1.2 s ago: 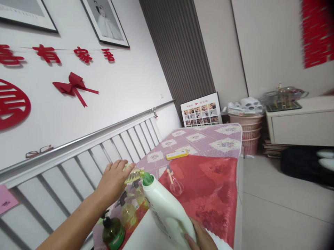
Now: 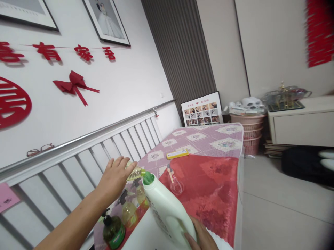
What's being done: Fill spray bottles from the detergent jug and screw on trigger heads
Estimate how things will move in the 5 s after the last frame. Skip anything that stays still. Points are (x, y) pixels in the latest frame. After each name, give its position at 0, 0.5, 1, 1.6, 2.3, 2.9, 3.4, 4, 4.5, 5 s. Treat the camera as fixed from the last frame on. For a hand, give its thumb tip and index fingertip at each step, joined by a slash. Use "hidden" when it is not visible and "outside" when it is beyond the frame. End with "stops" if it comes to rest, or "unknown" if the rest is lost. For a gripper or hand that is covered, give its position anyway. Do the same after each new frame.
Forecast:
yellow-green translucent spray bottle: (130, 172) (130, 169) (130, 159) (130, 172) outside outside outside outside outside outside
gray trigger spray head: hidden hidden hidden outside outside outside (153, 249) (139, 221) (127, 249) outside
left hand: (121, 174)/(136, 163) (120, 173)/(137, 162) (129, 168)/(142, 163) (121, 175)/(135, 162) outside outside outside outside outside outside
right hand: (186, 232)/(183, 216) (186, 231)/(183, 216) (186, 231)/(184, 215) (186, 231)/(184, 216) (189, 233)/(192, 216) outside outside/(154, 247) (114, 236)/(123, 221) outside outside

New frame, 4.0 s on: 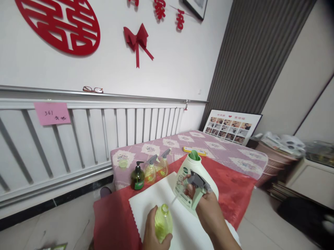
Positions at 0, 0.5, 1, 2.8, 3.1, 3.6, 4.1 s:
gray trigger spray head: (199, 185) (172, 197) (173, 207) (166, 204) stops
left hand: (163, 236)/(155, 208) (164, 239)/(155, 208) (165, 240)/(156, 209) (162, 232)/(154, 209) (164, 235)/(154, 209) (162, 235)/(155, 211) (164, 229)/(154, 211)
right hand: (185, 184)/(184, 179) (163, 200)/(165, 195) (164, 211)/(161, 202) (161, 221)/(164, 205) (165, 214)/(166, 210) (166, 212)/(164, 207) (164, 213)/(164, 204)

